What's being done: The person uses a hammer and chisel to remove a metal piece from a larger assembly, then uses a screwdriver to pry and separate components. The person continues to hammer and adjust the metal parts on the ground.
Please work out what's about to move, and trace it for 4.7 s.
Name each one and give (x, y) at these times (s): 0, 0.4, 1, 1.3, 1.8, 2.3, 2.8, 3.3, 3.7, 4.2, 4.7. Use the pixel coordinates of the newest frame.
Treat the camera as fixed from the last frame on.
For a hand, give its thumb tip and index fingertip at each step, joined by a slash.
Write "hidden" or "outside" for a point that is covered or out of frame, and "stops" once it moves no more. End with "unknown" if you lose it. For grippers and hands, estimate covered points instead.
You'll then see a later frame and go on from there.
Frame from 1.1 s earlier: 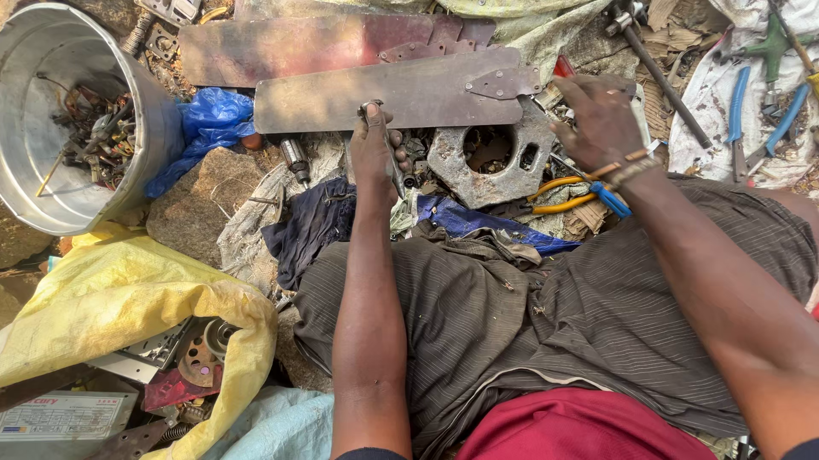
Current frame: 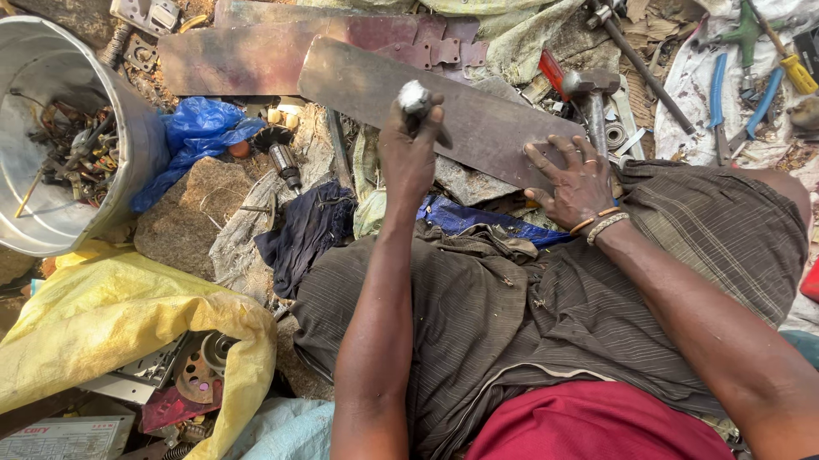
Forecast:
gray metal fan blade: (448, 112) (428, 121) stops
steel chisel: (417, 109) (514, 112) (520, 115) (528, 121) (548, 125) (527, 110) (516, 104) (546, 117) (556, 128) (558, 123) (555, 119)
metal-handled sledge hammer: (594, 105) (591, 106) (592, 106) (590, 105) (654, 74) (682, 112) (696, 123) (682, 129) (632, 133) (631, 121) (629, 121)
left hand: (440, 110)/(438, 99) (537, 122)/(527, 113) (539, 130)/(528, 114) (540, 135)/(537, 113) (543, 144)/(545, 110) (535, 131)/(524, 98) (531, 121)/(519, 93) (544, 138)/(547, 109) (545, 143)/(553, 113) (547, 143)/(548, 124) (545, 142)/(541, 126)
right hand: (528, 196)/(528, 149) (556, 156)/(579, 114) (565, 134)/(577, 126) (558, 135)/(573, 129) (613, 118)/(619, 130) (665, 180)/(640, 190) (678, 201)/(650, 204) (660, 210)/(638, 214) (629, 200)/(628, 214) (638, 191)/(642, 211) (632, 188)/(637, 208)

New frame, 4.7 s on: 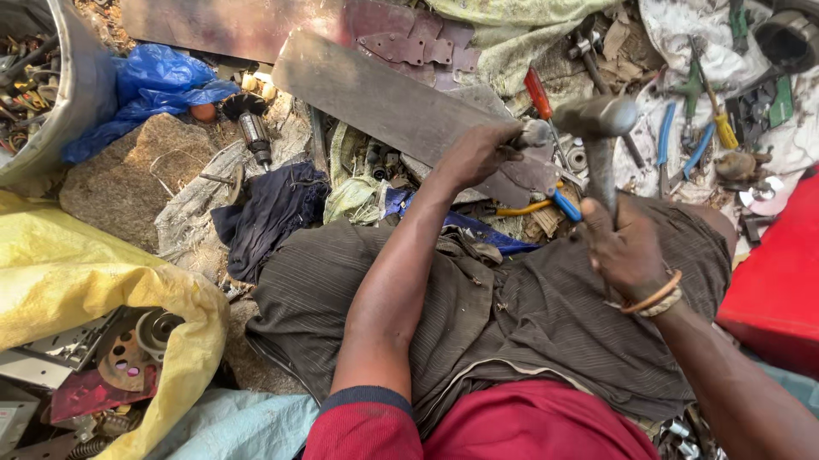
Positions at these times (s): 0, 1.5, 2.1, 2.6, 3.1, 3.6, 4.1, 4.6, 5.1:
gray metal fan blade: (409, 116) (409, 116) (427, 120) (416, 106) (371, 105) (372, 109) (369, 110) (367, 115) (374, 128)
steel chisel: (531, 135) (451, 173) (327, 130) (365, 131) (327, 135) (329, 138) (327, 138) (322, 142) (471, 115)
metal-handled sledge hammer: (599, 147) (584, 152) (580, 156) (581, 155) (644, 120) (550, 148) (530, 166) (525, 153) (530, 155)
left hand: (519, 156)/(518, 141) (444, 153)/(439, 149) (338, 101)/(336, 123) (381, 108)/(362, 116) (351, 118)/(329, 114) (356, 122)/(334, 121) (354, 125)/(332, 126) (341, 128)/(323, 136) (485, 127)/(483, 104)
right hand: (596, 207)/(596, 227) (563, 162)/(560, 173) (560, 170)/(555, 175) (562, 161)/(560, 168) (609, 182)/(606, 179) (526, 202)/(532, 198) (518, 219)/(524, 207) (519, 197)/(520, 187) (523, 198)/(522, 189)

